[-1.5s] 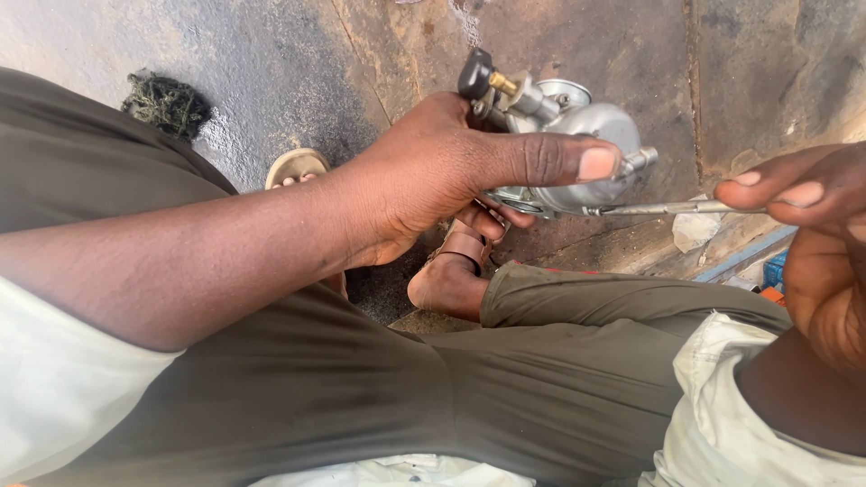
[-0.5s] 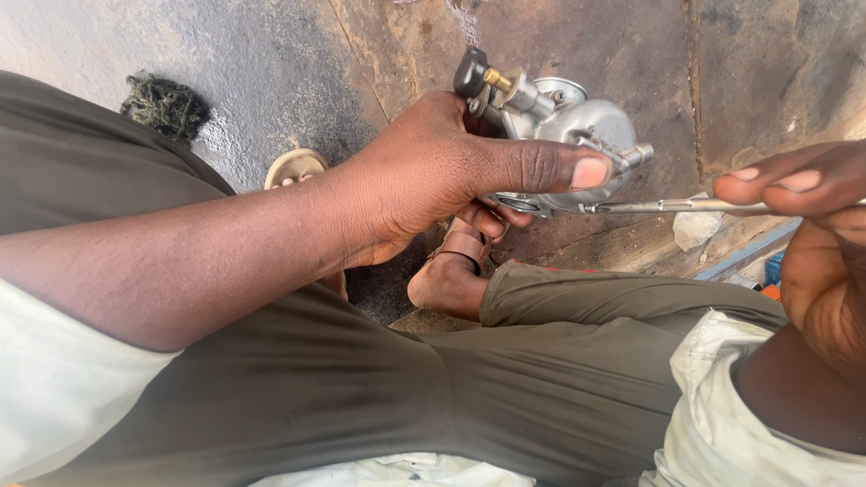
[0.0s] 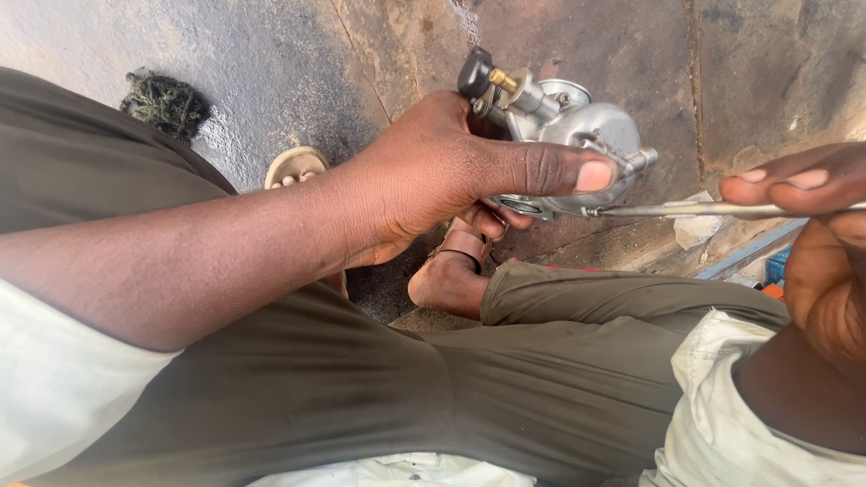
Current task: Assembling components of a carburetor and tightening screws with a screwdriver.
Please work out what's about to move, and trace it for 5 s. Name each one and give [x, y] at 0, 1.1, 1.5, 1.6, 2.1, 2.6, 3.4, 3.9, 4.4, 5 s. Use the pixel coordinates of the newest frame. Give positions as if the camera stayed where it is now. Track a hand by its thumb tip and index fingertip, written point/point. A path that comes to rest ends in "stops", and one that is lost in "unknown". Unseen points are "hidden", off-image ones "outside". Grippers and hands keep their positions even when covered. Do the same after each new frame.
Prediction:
right hand: [854, 218]/[806, 235] [817, 235]/[802, 242] [832, 224]/[798, 241] [836, 219]/[788, 233] [826, 212]/[795, 240] [830, 224]/[816, 210] [819, 220]/[778, 215] [820, 230]/[782, 213] [824, 232]/[785, 205] [813, 228]/[798, 193]

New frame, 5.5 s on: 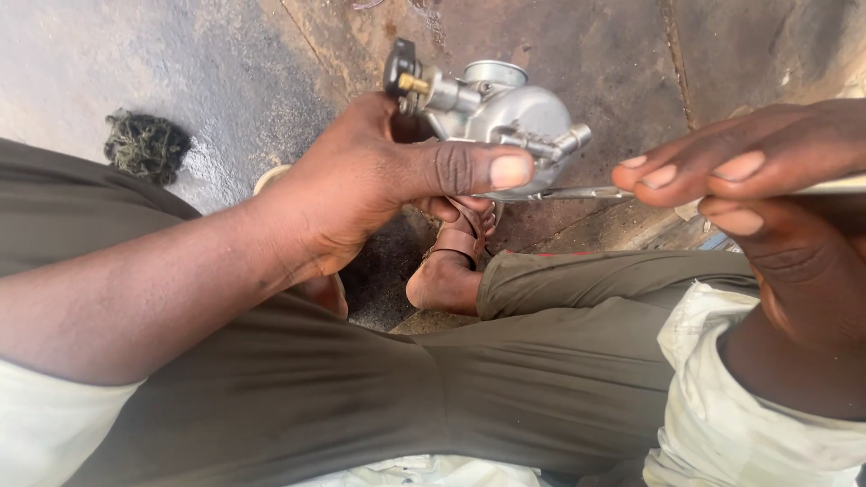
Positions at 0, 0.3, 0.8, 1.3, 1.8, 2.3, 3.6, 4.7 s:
silver carburetor: [490, 122] [490, 115] [483, 119] [477, 117] stops
steel screwdriver shaft: [690, 191] [690, 189] [683, 180] [691, 182] [693, 177] [700, 172] [703, 172] [701, 180]
left hand: [509, 173]/[488, 162] [516, 185]/[500, 151] [507, 186]/[497, 153] [499, 176]/[475, 148] [500, 169]/[481, 159] [502, 170]/[479, 146] stops
right hand: [739, 198]/[739, 189] [731, 194]/[708, 179] [717, 175]/[702, 174] [705, 184]/[707, 158] [690, 179]/[692, 167] [689, 177]/[686, 165] [690, 174]/[698, 146] [679, 175]/[692, 150]

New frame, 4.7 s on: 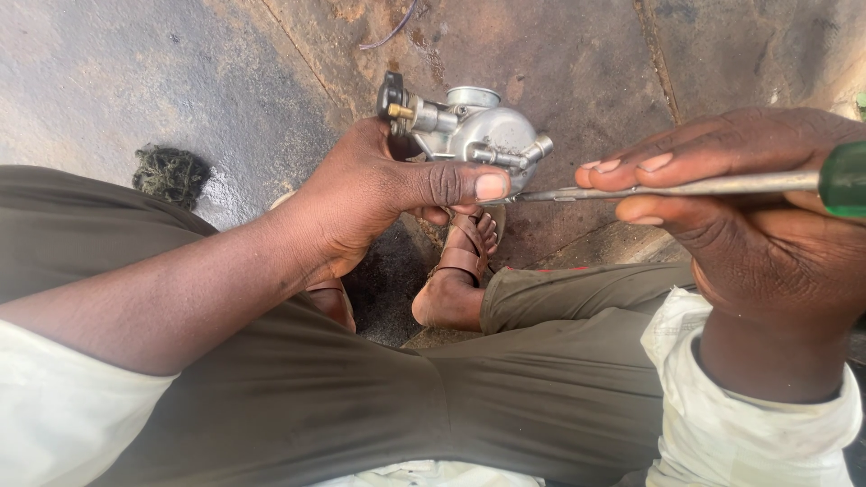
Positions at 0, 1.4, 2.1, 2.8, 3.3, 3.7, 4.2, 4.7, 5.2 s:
steel screwdriver shaft: [659, 189] [672, 193] [676, 193] [673, 199] [670, 196] [670, 196] [669, 200] [672, 197] [676, 199]
green screwdriver handle: [848, 180] hidden hidden [846, 196] [842, 190] [840, 187] [836, 194] hidden hidden
right hand: [640, 185]/[650, 164] [637, 195]/[639, 175] [627, 196]/[638, 176] [637, 197]/[642, 178] [628, 193]/[638, 176] [626, 192]/[640, 173] [624, 196]/[637, 179] [623, 195]/[639, 175] [627, 199]/[651, 166]

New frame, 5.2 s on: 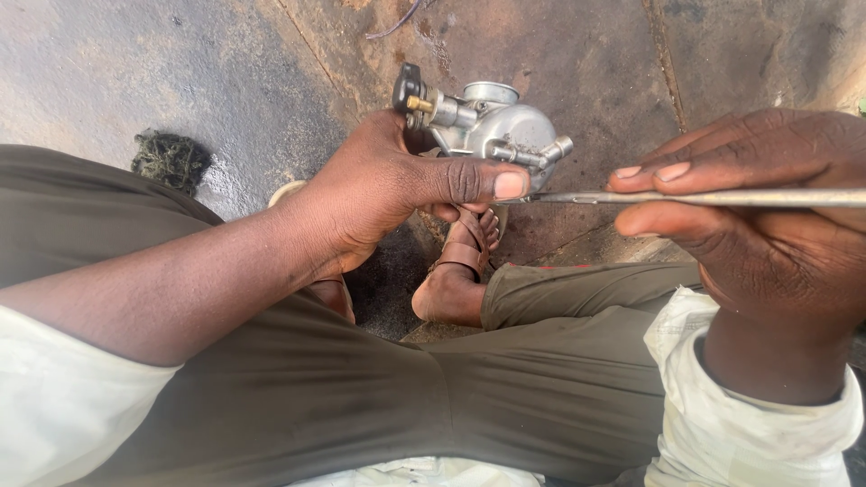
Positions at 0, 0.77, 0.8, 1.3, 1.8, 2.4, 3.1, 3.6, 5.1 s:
steel screwdriver shaft: [695, 199] [690, 206] [690, 206] [680, 217] [700, 200] [693, 194] [690, 209] [694, 197] [645, 190]
green screwdriver handle: hidden [863, 214] [863, 216] [862, 237] hidden hidden hidden hidden [830, 177]
right hand: [645, 197]/[671, 165] [621, 216]/[681, 184] [619, 216]/[682, 185] [613, 218]/[676, 183] [650, 234]/[671, 198] [673, 201]/[656, 177] [644, 232]/[656, 195] [659, 194]/[666, 180] [627, 182]/[632, 157]

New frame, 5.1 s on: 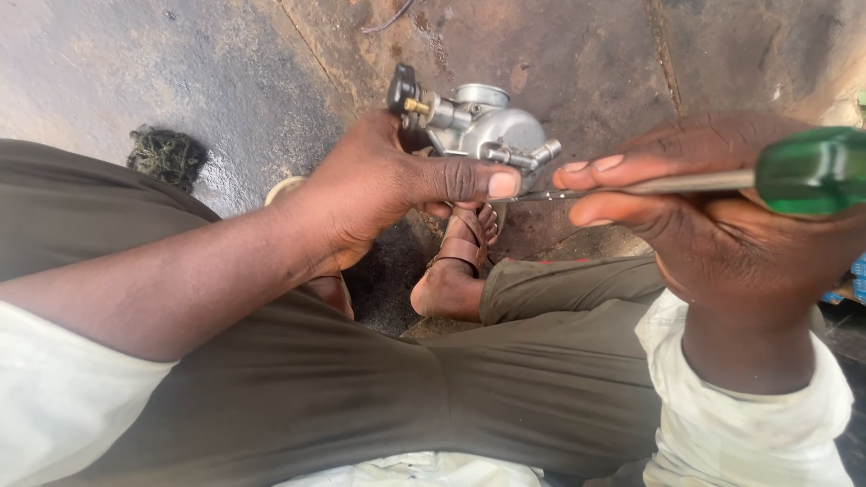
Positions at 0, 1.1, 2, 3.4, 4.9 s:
silver carburetor: [476, 133] [456, 111] outside [389, 14] [416, 22]
steel screwdriver shaft: [636, 187] [653, 187] [485, 155] [516, 151] [478, 183]
green screwdriver handle: [816, 172] [832, 205] [562, 243] [632, 254] [573, 269]
left hand: [502, 185]/[479, 156] [495, 170]/[476, 134] [415, 110]/outside [456, 125]/outside [460, 139]/outside
right hand: [617, 179]/[623, 154] [749, 222]/[749, 209] [550, 267]/[562, 208] [608, 257]/[635, 222] [595, 271]/[545, 264]

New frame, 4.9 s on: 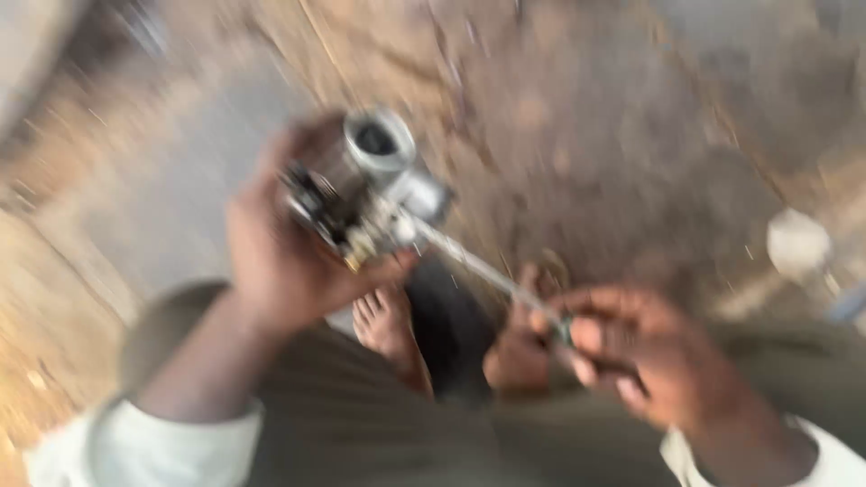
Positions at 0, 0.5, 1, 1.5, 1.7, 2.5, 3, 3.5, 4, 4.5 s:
silver carburetor: [372, 193] [400, 207] [527, 285] [517, 305] [516, 312] [379, 177] [334, 174] [370, 186] [215, 148] [214, 148]
steel screwdriver shaft: [480, 268] [497, 269] [577, 175] [560, 160] [573, 164] [613, 223] [594, 394] [571, 337] [551, 288] [533, 281]
green screwdriver handle: [579, 335] [585, 335] [576, 303] [576, 285] [589, 318] [623, 332] [472, 290] [448, 301] [360, 248] [357, 246]
left hand: [422, 253]/[344, 130] [441, 253]/[390, 179] [512, 346]/[494, 226] [532, 365]/[501, 234] [525, 372]/[510, 253] [384, 193]/[395, 164] [262, 176]/[395, 192] [313, 189]/[421, 193] [143, 178]/[281, 170] [143, 173]/[280, 169]
right hand: [596, 337]/[555, 332] [561, 352]/[561, 355] [543, 314]/[553, 276] [584, 354]/[525, 261] [607, 264]/[535, 264] [609, 341]/[600, 292] [541, 336]/[507, 323] [489, 330]/[491, 350] [561, 291]/[537, 289] [594, 290]/[552, 275]

